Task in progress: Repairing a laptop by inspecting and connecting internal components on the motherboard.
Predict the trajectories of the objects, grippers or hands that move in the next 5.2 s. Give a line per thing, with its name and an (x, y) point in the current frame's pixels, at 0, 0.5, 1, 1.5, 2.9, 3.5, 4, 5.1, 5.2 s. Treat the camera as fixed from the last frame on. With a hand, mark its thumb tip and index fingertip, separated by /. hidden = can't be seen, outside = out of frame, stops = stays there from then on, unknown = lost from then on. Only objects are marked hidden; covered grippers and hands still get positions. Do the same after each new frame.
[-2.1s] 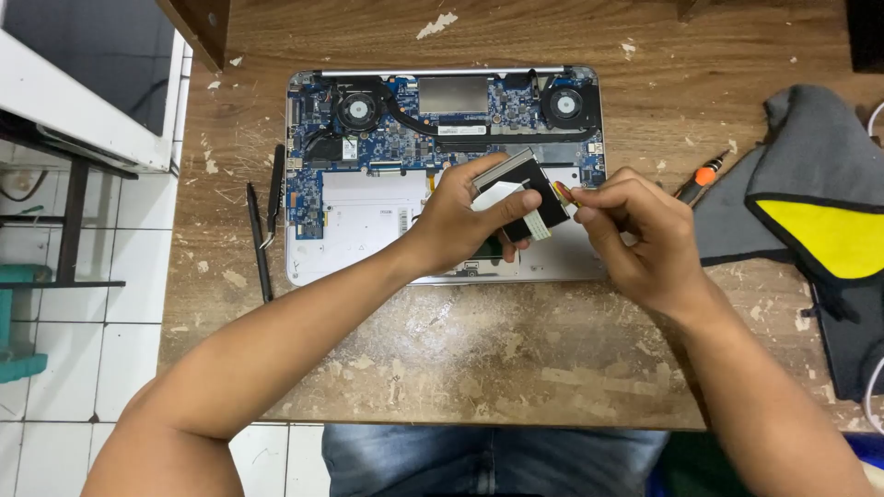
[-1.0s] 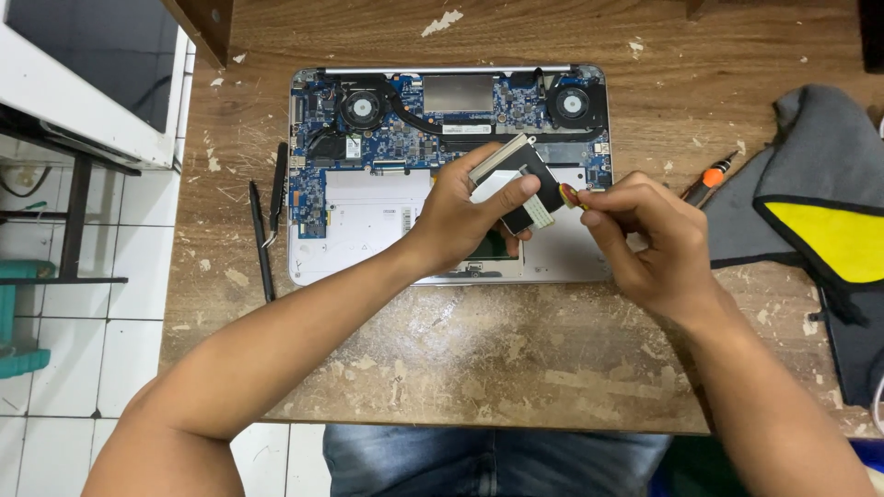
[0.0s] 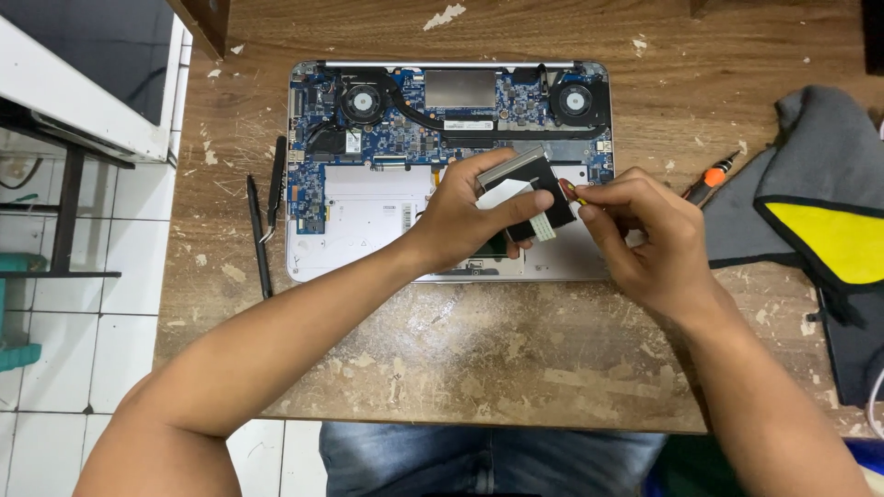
black hard drive in metal caddy with white ribbon cable: (526, 196) (530, 197) (538, 222) (542, 232) stops
small cleaning brush with yellow and red head: (569, 191) (572, 194) (578, 193) (583, 186) (578, 189) (595, 175) (589, 179) (585, 187) (591, 179)
left hand: (549, 198)/(548, 187) (556, 220)/(549, 187) (562, 243)/(562, 214) (567, 254)/(558, 230) (565, 244)/(571, 219) (566, 243)/(577, 208) (565, 247)/(573, 220) (566, 246)/(579, 212) (568, 246)/(580, 213)
right hand: (583, 201)/(579, 192) (587, 201)/(584, 191) (588, 202)/(593, 194) (591, 200)/(601, 201) (593, 198)/(596, 194) (608, 184)/(610, 183) (603, 189)/(607, 184) (601, 194)/(599, 185) (609, 189)/(606, 180)

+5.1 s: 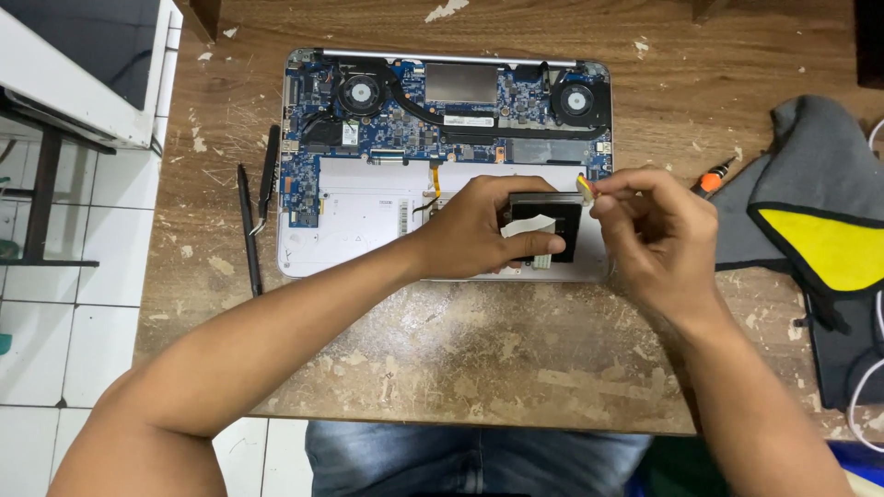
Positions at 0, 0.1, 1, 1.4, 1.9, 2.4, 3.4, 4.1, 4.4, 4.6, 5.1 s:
black hard drive in metal caddy with white ribbon cable: (544, 228) (545, 229) (545, 228) (545, 228) (542, 230) (546, 227) (535, 203) (539, 219) (535, 205) (538, 217) (532, 202)
small cleaning brush with yellow and red head: (586, 188) (592, 180) (605, 187) (603, 189) (590, 182) (607, 191) (605, 191) (582, 199) (578, 201) stops
left hand: (567, 246)/(580, 213) (568, 247)/(581, 214) (565, 247)/(576, 219) (564, 248)/(577, 214) (565, 246)/(576, 216) (560, 245)/(571, 216) (550, 197)/(560, 194) (562, 224)/(566, 207) (556, 209)/(560, 196) (561, 222)/(565, 205) (552, 202)/(554, 193)
right hand: (601, 195)/(599, 186) (609, 190)/(606, 181) (619, 200)/(620, 194) (614, 201)/(617, 194) (606, 191)/(603, 187) (619, 199)/(621, 193) (620, 199)/(621, 193) (602, 209)/(600, 200) (592, 208)/(593, 197) stops

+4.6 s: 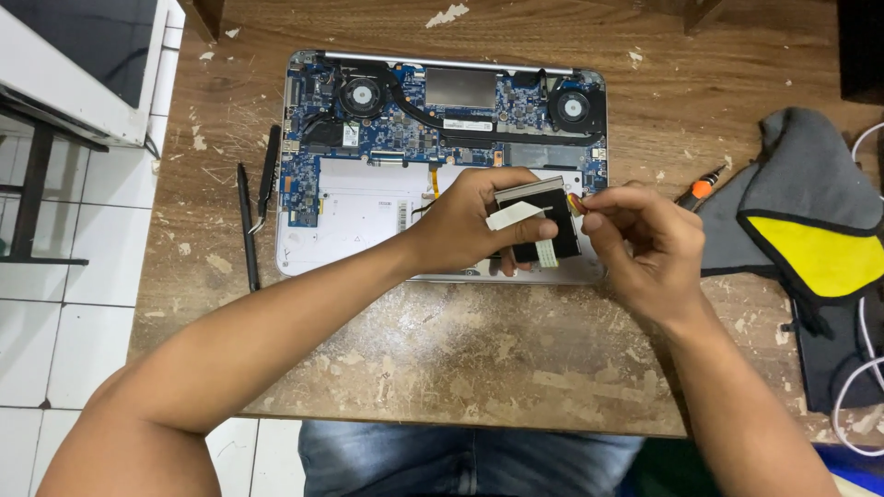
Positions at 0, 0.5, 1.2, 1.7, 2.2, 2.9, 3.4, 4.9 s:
black hard drive in metal caddy with white ribbon cable: (536, 221) (530, 205) (525, 196) (528, 194) (536, 219) (534, 211) stops
small cleaning brush with yellow and red head: (575, 204) (573, 208) (572, 217) (581, 213) (592, 197) (571, 216) (578, 209) (581, 209)
left hand: (558, 226)/(562, 209) (549, 206)/(552, 198) (544, 195)/(543, 188) (545, 193)/(542, 187) (555, 221)/(560, 207) (553, 215)/(558, 204) (548, 205)/(553, 196) (547, 212)/(554, 200)
right hand: (590, 213)/(589, 203) (585, 212)/(585, 204) (585, 226)/(588, 220) (593, 225)/(596, 215) (606, 201)/(603, 197) (582, 218)/(582, 208) (591, 214)/(590, 207) (595, 217)/(597, 206)

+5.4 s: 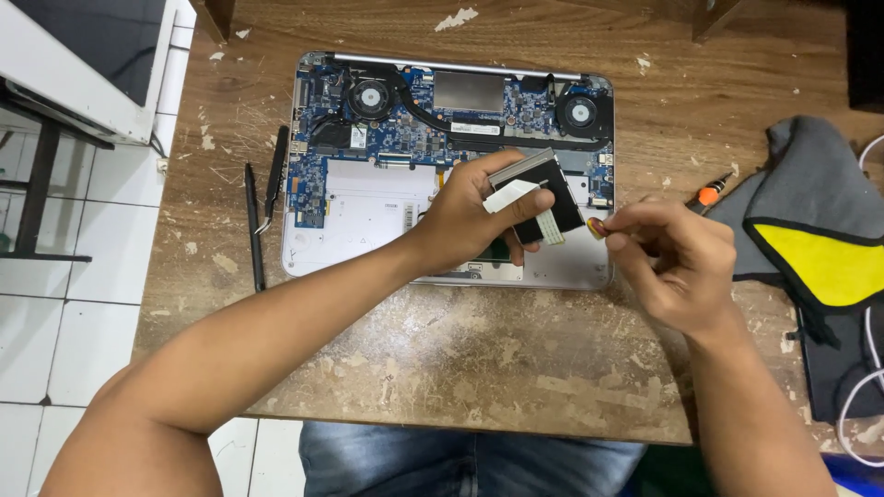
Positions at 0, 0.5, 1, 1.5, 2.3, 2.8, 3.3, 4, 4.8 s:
black hard drive in metal caddy with white ribbon cable: (536, 197) (536, 195) (539, 203) (547, 227) (538, 206) (542, 199) (554, 218) stops
small cleaning brush with yellow and red head: (597, 228) (598, 219) (587, 224) (582, 212) (583, 221) (564, 211) stops
left hand: (547, 199)/(551, 187) (546, 196)/(547, 186) (552, 207)/(556, 198) (567, 237)/(573, 220) (557, 206)/(559, 198) (548, 209)/(561, 188) (535, 239)/(574, 207) (538, 236)/(570, 209) (538, 245)/(573, 214)
right hand: (610, 235)/(613, 224) (611, 226)/(614, 218) (599, 225)/(600, 220) (596, 217)/(595, 211) (596, 225)/(593, 219) (579, 223)/(576, 215) (590, 211)/(586, 206) (585, 213)/(583, 209) (584, 216)/(580, 213)

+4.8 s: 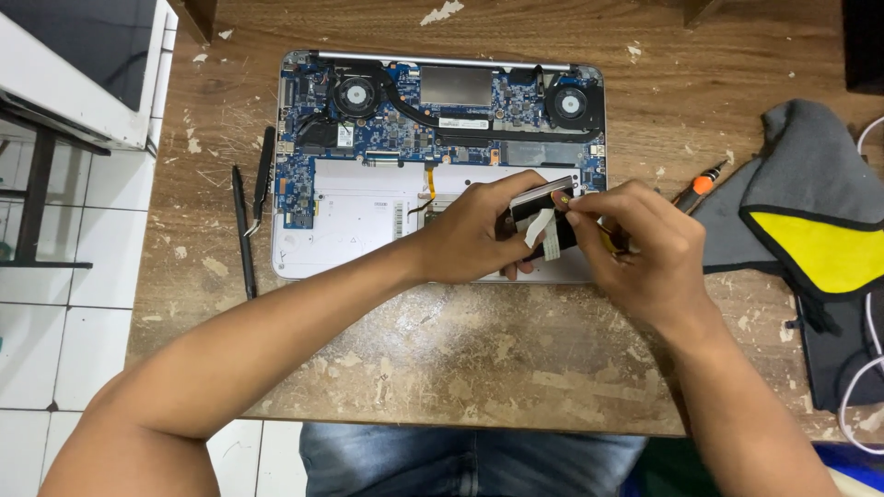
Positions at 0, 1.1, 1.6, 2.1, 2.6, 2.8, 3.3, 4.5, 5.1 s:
black hard drive in metal caddy with white ribbon cable: (547, 217) (541, 228) (542, 228) (542, 233) (543, 235) (544, 233) (547, 234) (545, 238) (542, 240)
small cleaning brush with yellow and red head: (561, 200) (554, 211) (556, 211) (544, 219) (548, 219) (549, 220) (549, 223) (553, 222) (541, 232)
left hand: (529, 240)/(564, 207) (543, 246)/(559, 220) (548, 249)/(564, 215) (546, 251)/(565, 219) (537, 220)/(563, 221) (542, 230)/(564, 222) (553, 236)/(569, 225) (554, 243)/(573, 214) (553, 247)/(570, 230)
right hand: (576, 209)/(571, 207) (585, 204)/(576, 219) (587, 205)/(572, 215) (567, 219)/(560, 225) (570, 220)/(562, 227) (573, 219)/(564, 226) (573, 221)/(564, 229) (575, 229)/(571, 221) (568, 234)/(560, 228)

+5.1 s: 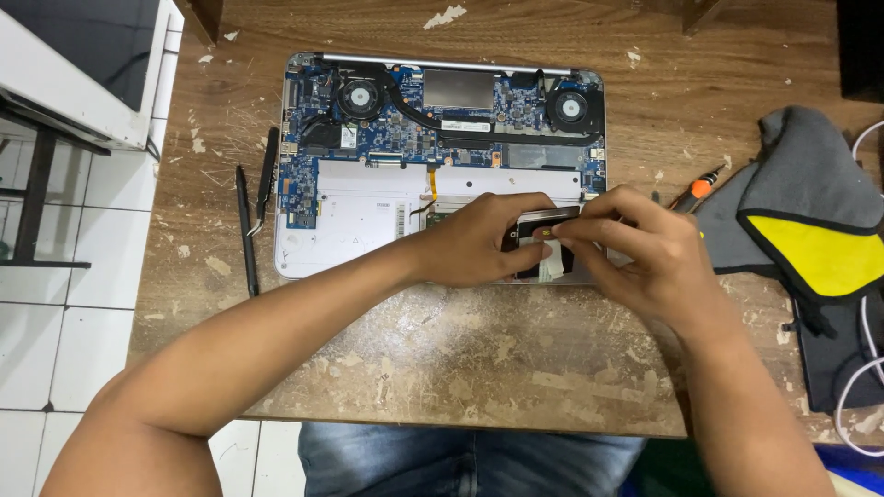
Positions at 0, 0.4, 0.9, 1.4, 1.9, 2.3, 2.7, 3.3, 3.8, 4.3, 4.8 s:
left hand: (554, 249)/(571, 232) (554, 250)/(571, 235) (554, 249)/(573, 231) (554, 252)/(563, 244) (555, 252)/(573, 235) (553, 251)/(572, 234) (553, 251)/(566, 236) (549, 249)/(570, 233) (543, 253)/(558, 245) (546, 257)/(556, 245) (545, 257)/(562, 249)

